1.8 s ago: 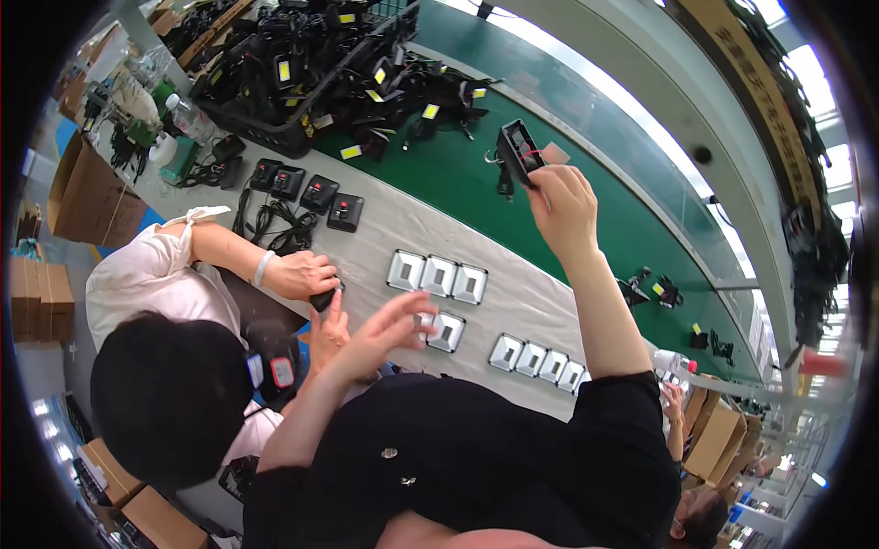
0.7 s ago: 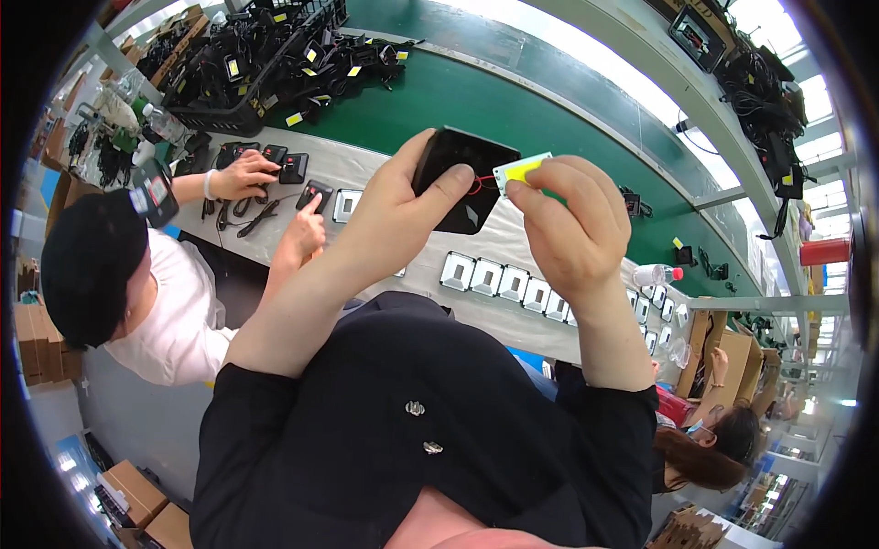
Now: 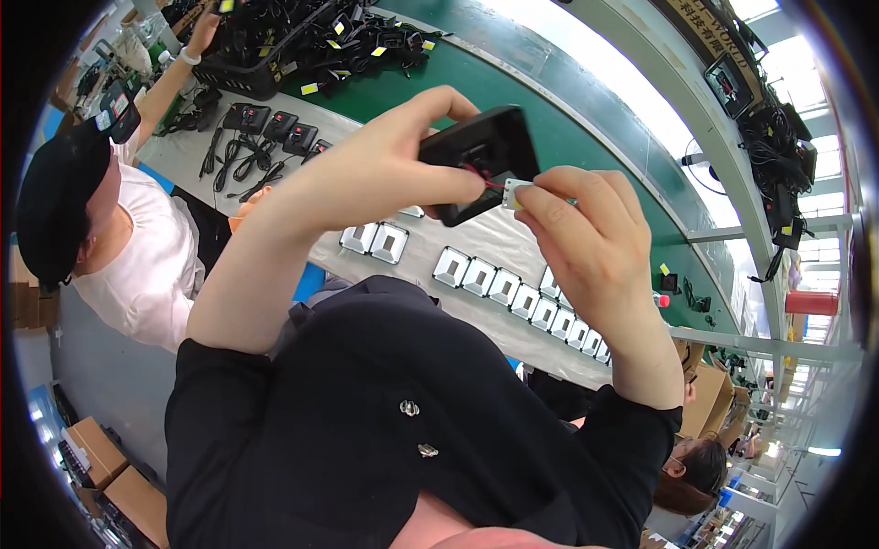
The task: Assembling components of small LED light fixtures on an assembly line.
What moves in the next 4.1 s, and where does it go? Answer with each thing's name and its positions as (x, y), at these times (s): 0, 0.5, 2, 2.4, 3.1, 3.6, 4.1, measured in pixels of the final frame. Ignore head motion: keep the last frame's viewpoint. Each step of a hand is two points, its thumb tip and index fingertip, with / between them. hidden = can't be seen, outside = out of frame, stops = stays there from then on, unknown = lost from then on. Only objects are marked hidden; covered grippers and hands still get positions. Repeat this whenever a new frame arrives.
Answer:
black lamp housing with LED board and cord: (479, 163) (486, 159) (500, 184) (474, 156) (455, 114) (481, 133) (483, 146)
left hand: (471, 189)/(472, 133) (440, 126)/(484, 127) (479, 186)/(493, 149) (454, 145)/(462, 127) (438, 124)/(436, 88) (467, 136)/(497, 76) (493, 148)/(501, 98)
right hand: (547, 221)/(535, 191) (505, 202)/(511, 171) (495, 178)/(499, 150) (477, 153)/(477, 130) (474, 97)/(463, 81) (467, 112)/(466, 95) (469, 143)/(476, 111)

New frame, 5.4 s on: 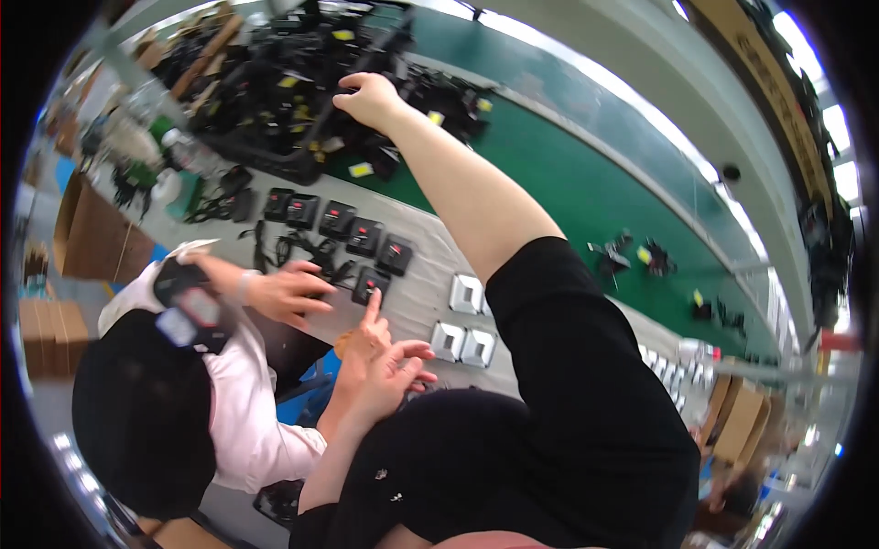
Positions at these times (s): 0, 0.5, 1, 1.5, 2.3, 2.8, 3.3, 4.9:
black lamp housing with LED board and cord: (611, 257) (610, 257) (606, 275) (637, 373) (638, 390) (635, 404) (658, 414) (634, 375)
left hand: (419, 359)/(427, 346) (449, 353)/(455, 344) (581, 291)/(578, 250) (627, 375)/(640, 329) (641, 400)/(656, 347) (651, 400)/(665, 361) (646, 445)/(689, 371) (633, 387)/(651, 352)
right hand: (338, 104)/(346, 85) (603, 267)/(614, 250) (636, 260)/(598, 259) (625, 399)/(646, 384) (656, 418)/(673, 409) (664, 426)/(677, 426) (653, 426)/(679, 430) (641, 374)/(647, 346)

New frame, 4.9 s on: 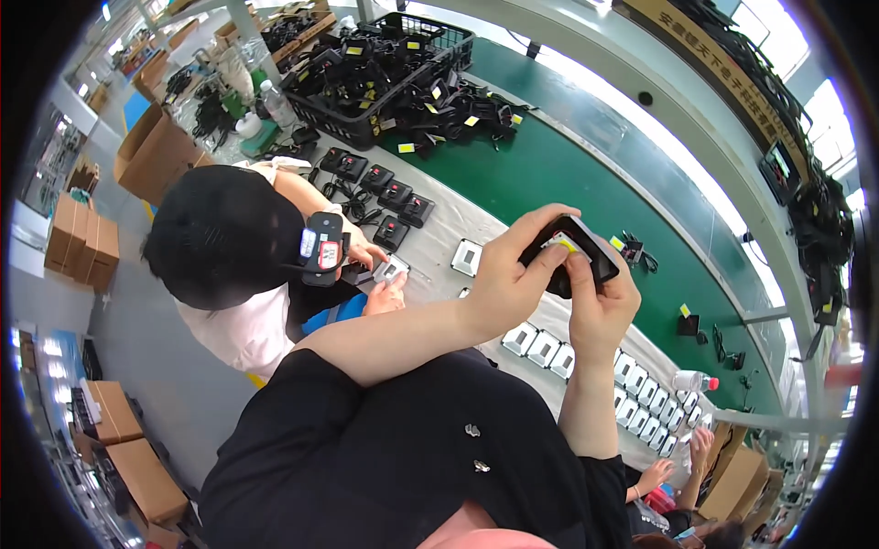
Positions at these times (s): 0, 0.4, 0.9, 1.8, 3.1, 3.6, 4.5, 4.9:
black lamp housing with LED board and cord: (567, 257) (509, 248) (534, 257) (560, 297) (551, 289) (418, 61) hidden hidden
black lamp housing with LED board and cord: hidden hidden hidden hidden hidden hidden (510, 148) (563, 228)
left hand: (559, 251)/(568, 215) (504, 253)/(499, 221) (522, 272)/(516, 202) (568, 309)/(580, 260) (546, 279)/(557, 236) (439, 332)/(451, 324) (429, 315)/(442, 307) (522, 219)/(548, 200)
right hand: (574, 256)/(581, 238) (521, 246)/(517, 226) (529, 259)/(536, 219) (556, 285)/(562, 265) (572, 293)/(564, 267) (451, 65)/(439, 69) (529, 156)/(527, 152) (594, 250)/(592, 229)

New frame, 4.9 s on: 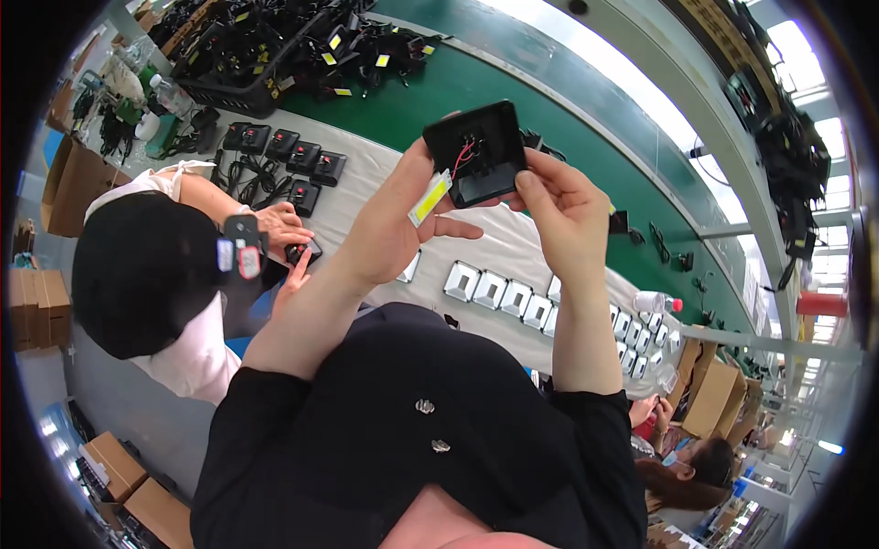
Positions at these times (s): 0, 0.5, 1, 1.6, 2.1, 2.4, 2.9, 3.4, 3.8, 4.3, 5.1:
black lamp housing with LED board and cord: (477, 154) (526, 189) (481, 183) (468, 182) (494, 208) (499, 231) (504, 241) (507, 258) (493, 247) (503, 199) (465, 228)
left hand: (420, 151)/(455, 125) (507, 208)/(509, 140) (460, 207)/(455, 129) (482, 191)/(454, 129) (482, 250)/(476, 135) (494, 279)/(501, 154) (503, 300)/(506, 169) (504, 319)/(498, 187) (473, 294)/(481, 167) (515, 210)/(500, 121) (465, 308)/(452, 139)
right hand: (520, 175)/(514, 150) (493, 264)/(535, 233) (517, 253)/(536, 233) (534, 229)/(542, 215) (519, 249)/(534, 235) (497, 259)/(505, 244) (502, 269)/(513, 251) (512, 283)/(517, 271) (545, 293)/(569, 276) (546, 279)/(564, 252) (486, 294)/(482, 258)

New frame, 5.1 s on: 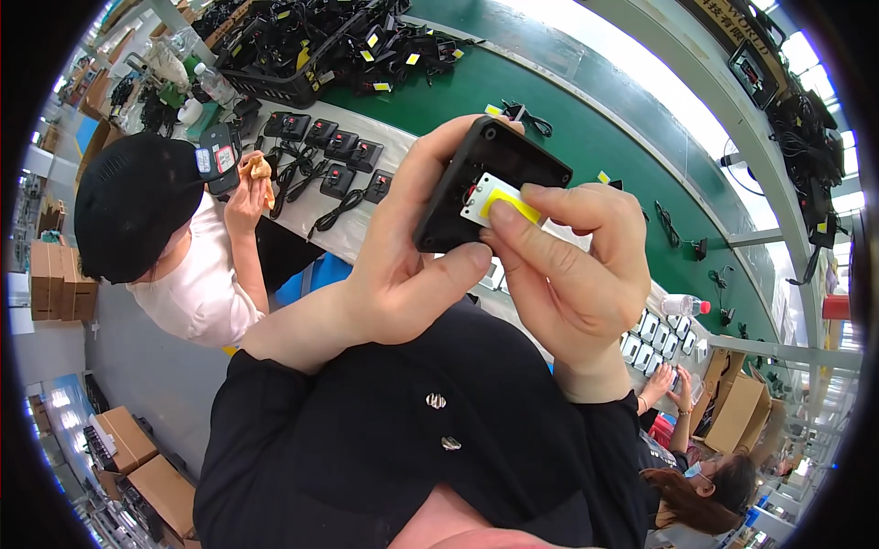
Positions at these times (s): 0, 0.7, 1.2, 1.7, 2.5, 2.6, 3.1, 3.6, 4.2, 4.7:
black lamp housing with LED board and cord: (492, 188) (494, 196) (451, 160) (461, 155) (430, 179) (408, 152) (416, 43) hidden hidden hidden
black lamp housing with LED board and cord: (511, 111) (511, 111) (511, 111) (511, 111) (511, 111) (511, 111) (511, 111) (413, 32) (450, 132) (452, 134)
left hand: (489, 253)/(482, 116) (487, 265)/(485, 135) (433, 174)/(453, 108) (443, 162)/(454, 102) (405, 215)/(403, 166) (383, 234)/(389, 189) (332, 248)/(354, 230) (353, 217)/(370, 205) (416, 78)/(447, 79) (398, 85)/(433, 75)
right hand: (510, 253)/(505, 211) (503, 227)/(495, 197) (480, 214)/(467, 169) (469, 153)/(467, 116) (434, 166)/(426, 157) (408, 140)/(404, 143) (409, 39)/(420, 37) (483, 96)/(488, 79) (441, 130)/(419, 76) (504, 144)/(496, 106)

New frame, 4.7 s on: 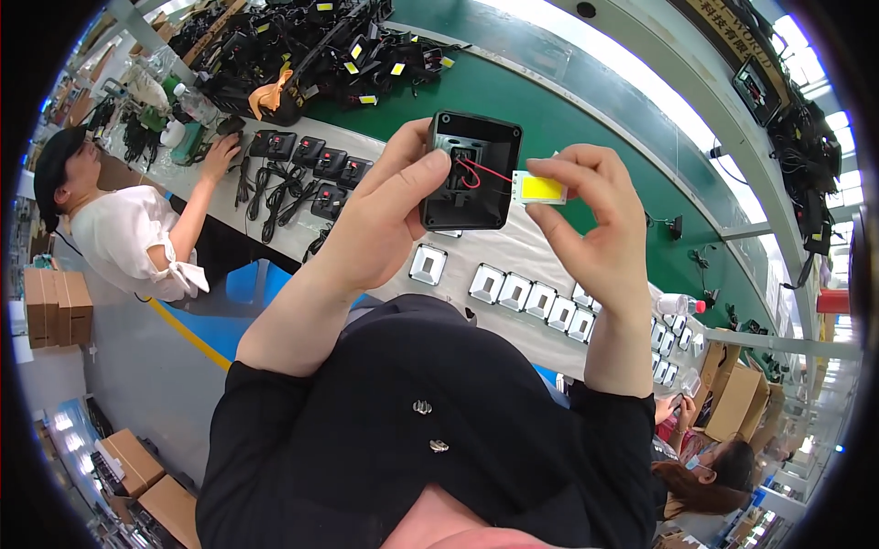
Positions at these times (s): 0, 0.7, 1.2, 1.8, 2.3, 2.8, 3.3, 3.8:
black lamp housing with LED board and cord: (470, 170) (416, 154) (354, 133) (305, 122) (319, 114) (326, 117) (316, 117) (306, 118)
left hand: (435, 147)/(465, 126) (405, 156)/(405, 91) (229, 133)/(271, 67) (221, 96)/(218, 59) (216, 93)/(228, 52) (162, 108)/(223, 55) (154, 113)/(220, 58) (152, 111)/(217, 56)
right hand: (541, 204)/(537, 167) (435, 201)/(449, 153) (271, 146)/(270, 96) (242, 129)/(246, 90) (236, 124)/(238, 83) (228, 119)/(219, 76) (223, 119)/(214, 81) (210, 122)/(210, 83)

